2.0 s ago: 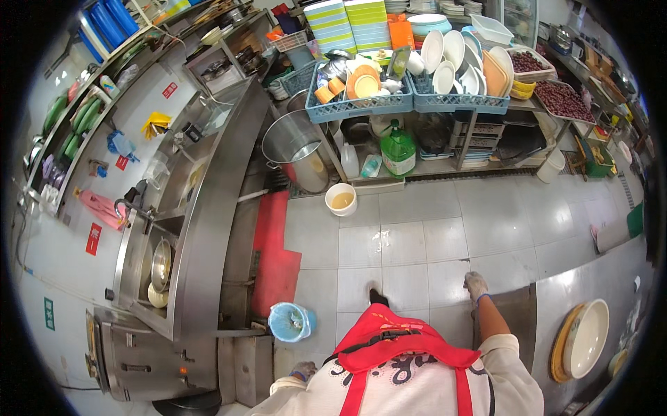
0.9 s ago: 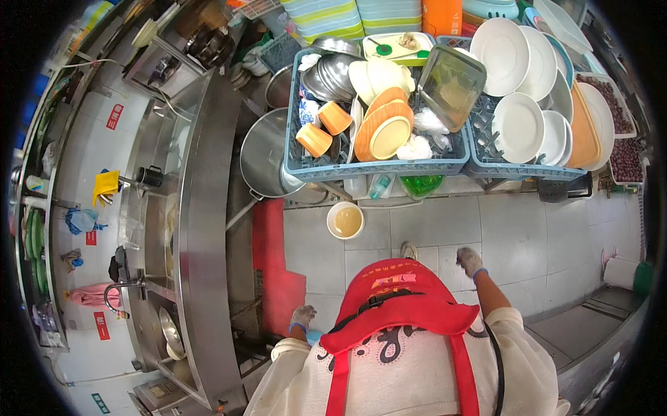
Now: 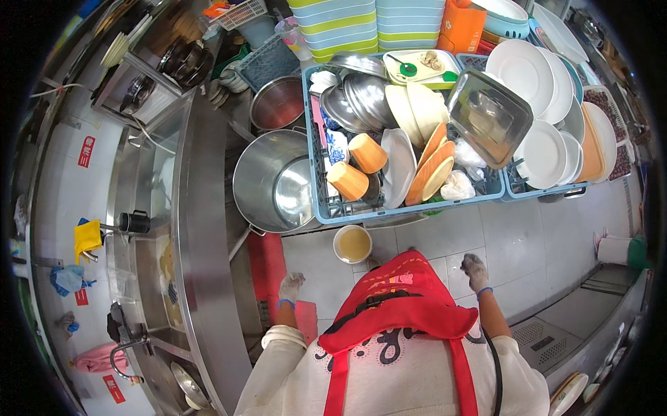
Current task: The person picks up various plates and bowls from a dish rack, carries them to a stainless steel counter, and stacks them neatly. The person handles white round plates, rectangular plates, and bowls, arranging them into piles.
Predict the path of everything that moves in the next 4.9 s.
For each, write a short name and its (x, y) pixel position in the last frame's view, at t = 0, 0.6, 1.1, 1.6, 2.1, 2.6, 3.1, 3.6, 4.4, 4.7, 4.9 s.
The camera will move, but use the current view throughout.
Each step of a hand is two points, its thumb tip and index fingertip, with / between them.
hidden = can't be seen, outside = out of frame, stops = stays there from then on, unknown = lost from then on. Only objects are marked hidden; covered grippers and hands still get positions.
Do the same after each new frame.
stack of cream patterned bowls: (417, 110) (417, 110) (417, 110) (417, 110) (417, 110) (418, 109) (416, 110) (419, 106) (430, 81) (447, 76) (442, 86)
left hand: (297, 278)/(301, 277) (313, 307)/(316, 306) (323, 312)/(324, 312) (315, 299)/(318, 298) (279, 239)/(282, 240) (393, 113)/(383, 106) (404, 103)/(401, 98) (413, 98)/(402, 95) (426, 73)/(410, 63) (455, 110)/(456, 91) (448, 133)/(455, 119)
right hand: (465, 259)/(465, 257) (470, 115)/(467, 101) (388, 119)/(388, 86) (390, 115)/(401, 86) (434, 113)/(445, 100) (440, 108)/(446, 108) (440, 100)/(437, 106) (438, 103)/(438, 103) (460, 87)/(443, 92) (477, 88)/(446, 95) (477, 99)/(451, 99)

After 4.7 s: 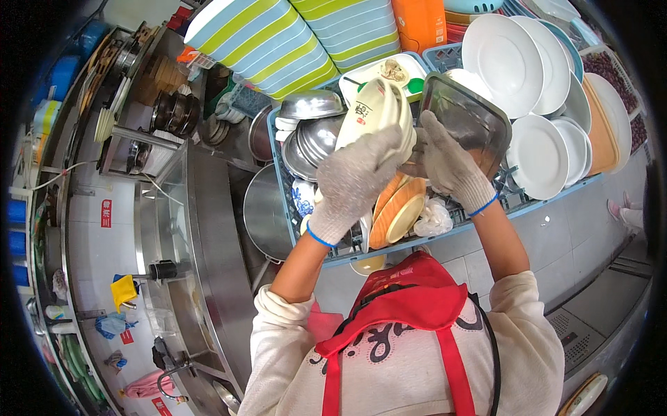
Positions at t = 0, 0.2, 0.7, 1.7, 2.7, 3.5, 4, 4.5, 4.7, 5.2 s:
stack of cream patterned bowls: (375, 123) (375, 137) (375, 154) (274, 232) (216, 338) (184, 259) (145, 199) (106, 150) (94, 132) (81, 139)
left hand: (395, 158)/(393, 135) (398, 180)/(403, 163) (394, 197)/(416, 184) (342, 260)/(355, 242) (223, 346)/(222, 332) (178, 313)/(181, 304) (182, 319)/(187, 313) (172, 310)/(178, 307) (170, 311)/(175, 307) (184, 320)/(180, 316)
right hand: (428, 113)/(400, 124) (431, 126)/(406, 128) (430, 138)/(406, 130) (355, 195)/(333, 186) (242, 319)/(246, 309) (204, 250)/(208, 247) (160, 190)/(166, 186) (114, 138)/(119, 136) (99, 121)/(103, 118) (84, 135)/(87, 132)

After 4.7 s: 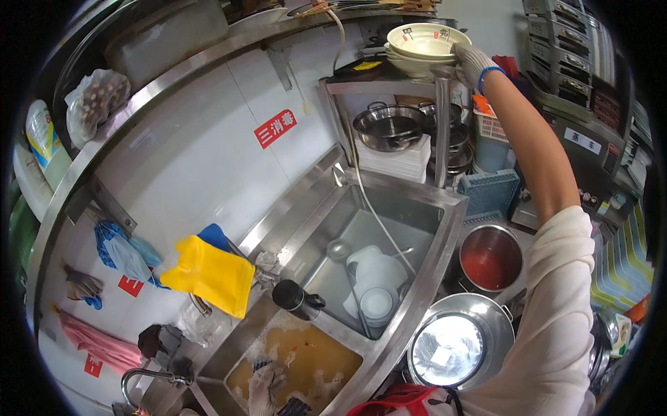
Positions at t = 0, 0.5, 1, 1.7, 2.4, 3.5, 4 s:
stack of cream patterned bowls: (427, 45) (402, 23) (403, 29) (410, 41) stops
left hand: (269, 372)/(275, 367) (267, 383)/(260, 368) (269, 370)/(265, 360) (268, 363)/(273, 360) (304, 390)/(313, 380) outside outside
right hand: (448, 49)/(447, 54) (411, 27)/(409, 29) (410, 42)/(414, 35) (427, 137)/(425, 139) (495, 380)/(490, 376) unknown

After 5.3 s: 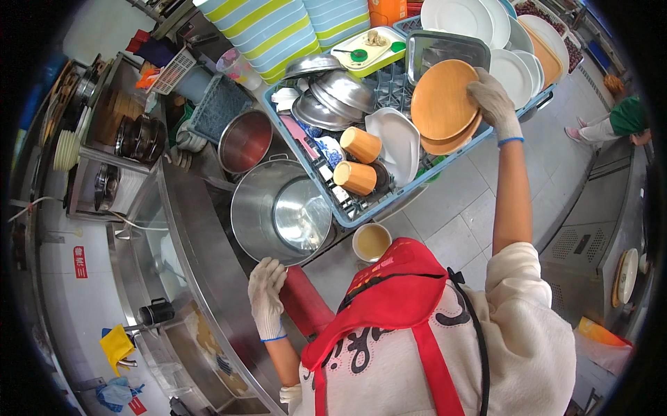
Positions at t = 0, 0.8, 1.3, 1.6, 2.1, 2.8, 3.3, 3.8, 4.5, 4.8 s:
stack of orange wood-look plates: (446, 104) (336, 202) (313, 213) (314, 217) (287, 241) (280, 263) (303, 242) (299, 254) (271, 286) (268, 295)
white leaf-shaped dish: (394, 144) (394, 144) (394, 144) (394, 144) (394, 144) (402, 136) (362, 190) (332, 221) (289, 246) (283, 257)
left hand: (260, 271)/(266, 261) (298, 220)/(307, 206) (293, 235)/(296, 223) (291, 239)/(295, 226) (271, 260)/(273, 249) (268, 283)/(269, 271) (291, 257)/(290, 245) (293, 245)/(299, 234) (264, 276)/(268, 265) (260, 288)/(264, 276)
right hand: (473, 84)/(471, 76) (368, 180)/(353, 150) (341, 200)/(335, 188) (344, 207)/(337, 187) (379, 170)/(370, 153) (419, 123)/(421, 101) (408, 150)/(397, 141) (370, 194)/(362, 178) (317, 75)/(310, 56) (309, 71)/(305, 66)

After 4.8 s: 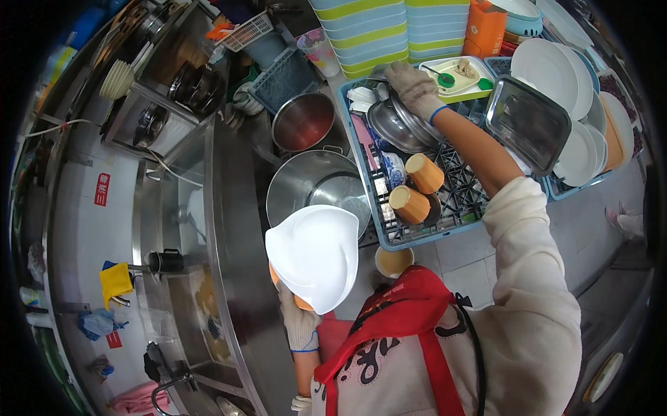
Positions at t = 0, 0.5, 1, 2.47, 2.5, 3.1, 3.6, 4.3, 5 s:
stack of orange wood-look plates: (289, 288) (287, 278) (291, 282) (372, 282) (374, 283) (472, 268) (535, 237) (541, 196) (561, 236)
white leaf-shaped dish: (314, 256) (315, 247) (320, 251) (420, 270) (422, 271) (508, 254) (561, 234) (567, 193) (551, 210)
stainless steel bowl: (391, 75) (413, 88) (419, 100) (438, 120) stops
left hand: (283, 280)/(290, 269) (281, 270)/(291, 259) (286, 273)/(295, 262) (372, 270)/(383, 257) (375, 271)/(386, 258) (482, 249)/(484, 237) (543, 217)/(539, 212) (546, 174)/(541, 174) (552, 218)/(540, 212)
right hand: (395, 81)/(392, 74) (407, 103)/(404, 93) (417, 132)/(414, 124) (458, 278)/(455, 263) (460, 280)/(456, 265) (553, 265)/(533, 254) (597, 245)/(580, 239) (603, 196)/(593, 185) (588, 167)/(588, 145)

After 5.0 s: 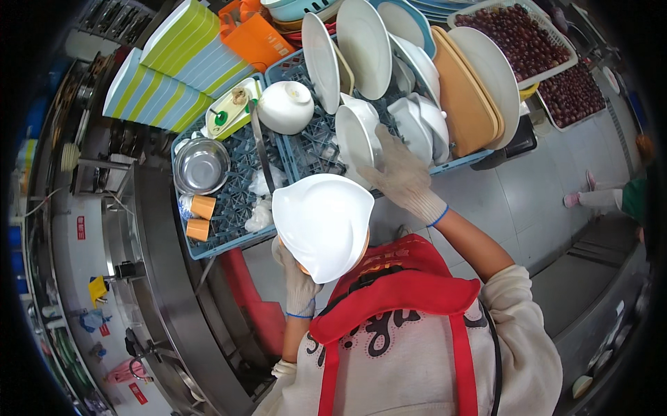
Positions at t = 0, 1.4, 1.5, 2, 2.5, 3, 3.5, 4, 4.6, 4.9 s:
stack of orange wood-look plates: (333, 255) (312, 247) (313, 247) (312, 253) (305, 256) (304, 254) (305, 253) (303, 254) (301, 257) (302, 259)
white leaf-shaped dish: (322, 225) (333, 237) (339, 245) (336, 252) (328, 255) (330, 258) (326, 256) (326, 257) (324, 261) (325, 263)
white round plate: (355, 144) (352, 191) (348, 193) (338, 202) (331, 202) (331, 203) (329, 199) (327, 200) (325, 204) (326, 205)
left hand: (282, 242)/(300, 229) (294, 224)/(307, 211) (295, 223)/(308, 211) (291, 228)/(305, 216) (284, 231)/(296, 220) (283, 229)/(295, 219) (285, 224)/(298, 215) (284, 226)/(298, 218) (279, 232)/(295, 221) (279, 232)/(295, 222)
right hand: (368, 167)/(386, 130) (377, 181)/(388, 155) (375, 185)/(385, 162) (368, 195)/(379, 174) (363, 198)/(371, 181) (364, 196)/(371, 180) (368, 188)/(369, 174) (392, 178)/(382, 170) (387, 178)/(395, 156) (368, 163)/(382, 134)

